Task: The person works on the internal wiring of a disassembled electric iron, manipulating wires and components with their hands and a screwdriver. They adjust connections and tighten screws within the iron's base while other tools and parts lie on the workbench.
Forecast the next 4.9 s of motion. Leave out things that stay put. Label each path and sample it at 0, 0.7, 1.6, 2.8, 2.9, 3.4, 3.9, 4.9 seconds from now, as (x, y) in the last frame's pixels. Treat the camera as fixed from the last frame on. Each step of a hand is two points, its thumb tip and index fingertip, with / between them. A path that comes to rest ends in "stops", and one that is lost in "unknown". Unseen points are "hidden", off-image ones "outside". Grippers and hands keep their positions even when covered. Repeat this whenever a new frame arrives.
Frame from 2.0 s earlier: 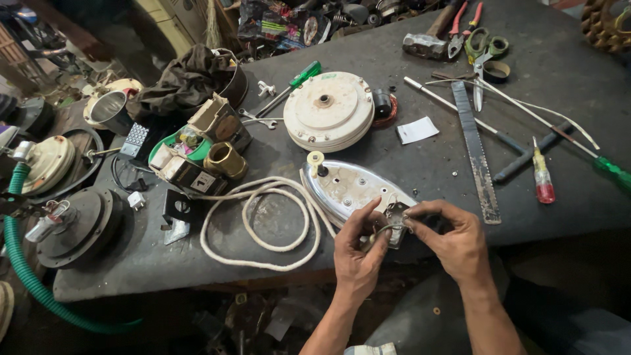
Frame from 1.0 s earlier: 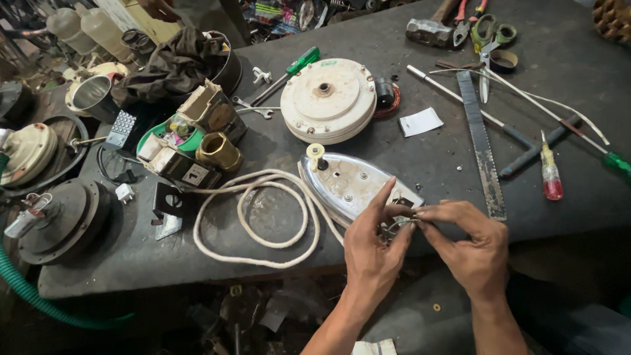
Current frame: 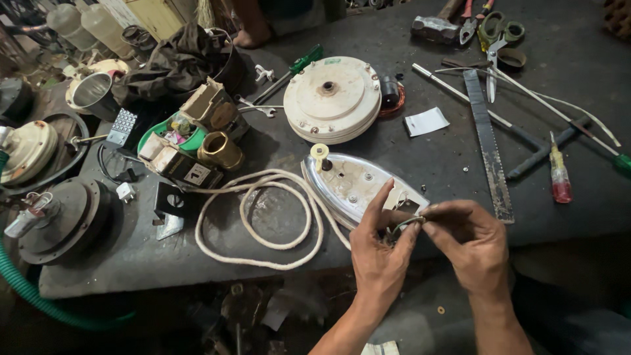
left hand: (416, 226)/(391, 179) (414, 225)/(386, 179) (415, 233)/(393, 187) (411, 234)/(398, 188) (409, 235)/(396, 188) (392, 224)/(383, 183) (390, 218)/(380, 181) (390, 219)/(380, 180)
right hand: (430, 226)/(435, 212) (427, 228)/(433, 211) (420, 211)/(429, 190) (416, 204)/(427, 186) (416, 204)/(426, 190) (414, 205)/(424, 192) (414, 205)/(423, 193) (410, 199)/(419, 196)

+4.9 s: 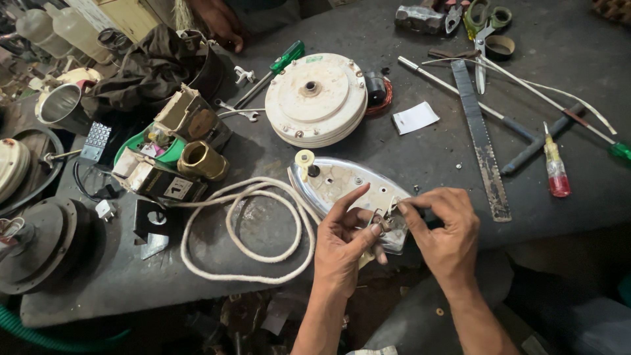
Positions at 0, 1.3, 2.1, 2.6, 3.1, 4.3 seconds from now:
small metal screw: (415, 187) (415, 187) (415, 187) (415, 187) (415, 187) (415, 212)
right hand: (401, 204)/(409, 201) (403, 209)/(410, 206) (400, 207)/(410, 200) (400, 208)/(407, 201) (473, 192)/(452, 179) (424, 218)/(424, 206)

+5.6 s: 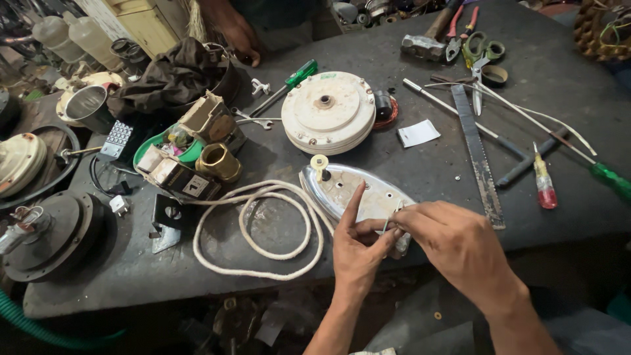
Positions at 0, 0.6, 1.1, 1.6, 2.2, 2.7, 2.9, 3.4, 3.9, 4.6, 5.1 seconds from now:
left hand: (396, 233)/(361, 184) (400, 232)/(353, 182) (400, 247)/(365, 185) (402, 225)/(382, 170) (402, 219)/(411, 170) (402, 214)/(405, 164) (403, 212)/(406, 164) (400, 210)/(399, 162) stops
right hand: (404, 228)/(400, 213) (408, 230)/(406, 215) (418, 221)/(418, 207) (414, 220)/(413, 206) (407, 220)/(411, 206) (407, 219)/(413, 208) (406, 220)/(409, 208) (407, 222)/(413, 212) stops

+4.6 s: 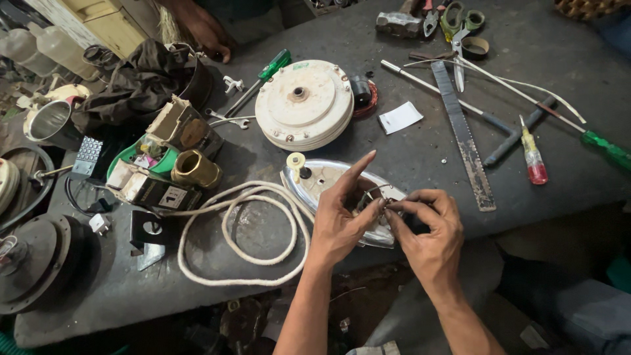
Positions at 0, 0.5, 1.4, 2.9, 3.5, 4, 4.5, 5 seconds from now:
small yellow and red screwdriver: (532, 154) (532, 154) (532, 154) (532, 154) (532, 154) (532, 154) (532, 154) (556, 156)
right hand: (388, 215)/(397, 203) (388, 213)/(397, 205) (388, 216)/(396, 207) (387, 210)/(396, 207) (388, 210)/(397, 207) (389, 210)/(396, 208) (413, 207)/(415, 199) (556, 159)/(571, 142)

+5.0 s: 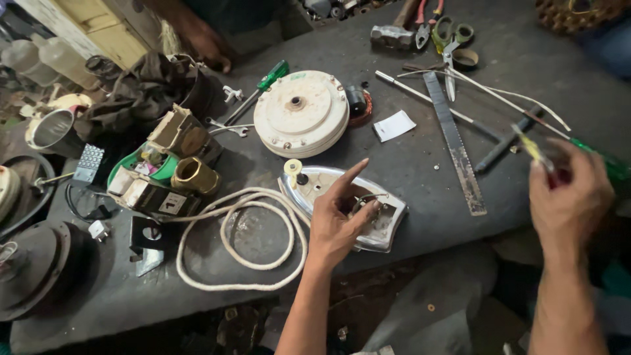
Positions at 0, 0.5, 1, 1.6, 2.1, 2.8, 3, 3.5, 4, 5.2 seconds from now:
small yellow and red screwdriver: (538, 158) (431, 219) (425, 218) (424, 225) (422, 222) (419, 223) (416, 222) (416, 223) stops
right hand: (539, 161)/(551, 144) (426, 230)/(428, 215) (420, 229)/(420, 217) (412, 227)/(416, 213) (405, 229)/(411, 217) (402, 230)/(404, 215) stops

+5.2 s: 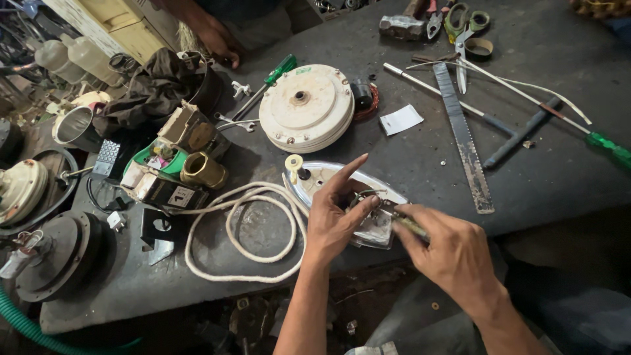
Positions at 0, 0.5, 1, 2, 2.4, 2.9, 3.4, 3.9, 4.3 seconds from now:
small yellow and red screwdriver: (408, 223) (408, 224) (409, 223) (409, 232) (407, 232) (408, 232) (408, 234) (410, 234) (450, 205)
right hand: (397, 226)/(401, 210) (396, 229)/(400, 211) (397, 229)/(400, 212) (400, 239)/(403, 221) (395, 240)/(399, 221) (398, 234)/(404, 219) (398, 237)/(402, 220) (401, 237)/(407, 221) (444, 208)/(444, 188)

